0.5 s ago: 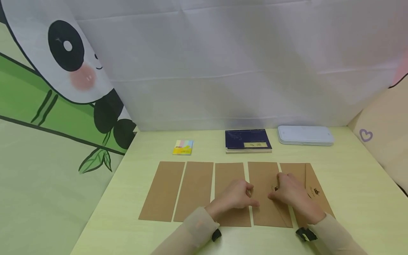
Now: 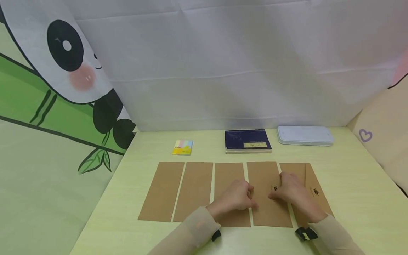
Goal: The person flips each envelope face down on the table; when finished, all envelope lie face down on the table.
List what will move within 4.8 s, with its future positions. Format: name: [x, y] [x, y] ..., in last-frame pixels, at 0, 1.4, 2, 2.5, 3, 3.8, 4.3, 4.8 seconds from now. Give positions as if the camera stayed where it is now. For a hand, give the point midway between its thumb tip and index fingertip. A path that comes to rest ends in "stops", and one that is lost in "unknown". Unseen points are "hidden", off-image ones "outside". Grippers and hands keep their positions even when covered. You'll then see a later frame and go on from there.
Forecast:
left hand: [247, 203] [257, 191] [259, 187] [262, 184] [260, 175] [249, 179] [247, 196] [246, 201]
right hand: [269, 186] [268, 176] [262, 178] [259, 181] [259, 178] [264, 182] [265, 186] [264, 190]

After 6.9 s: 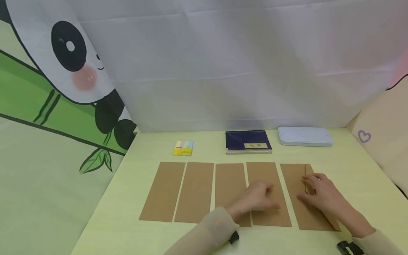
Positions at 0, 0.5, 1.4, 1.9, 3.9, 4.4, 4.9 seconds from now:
brown kraft envelope: [307, 196] [307, 196] [307, 196] [308, 196] [301, 187] [298, 186] [302, 187]
left hand: [271, 197] [286, 206] [298, 210] [297, 211] [294, 191] [293, 188] [293, 180]
right hand: [292, 186] [308, 189] [310, 190] [310, 190] [296, 186] stops

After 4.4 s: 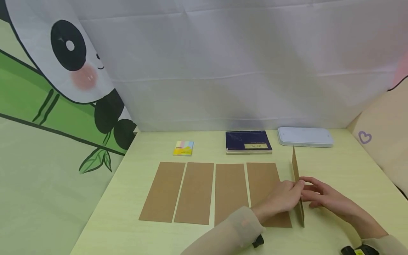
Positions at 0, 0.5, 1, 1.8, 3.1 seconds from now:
brown kraft envelope: [298, 187] [303, 188] [305, 191] [307, 196] [306, 197]
left hand: [294, 189] [293, 181] [287, 185] [289, 200] [291, 202]
right hand: [295, 185] [297, 185] [304, 188] [305, 190] [304, 192]

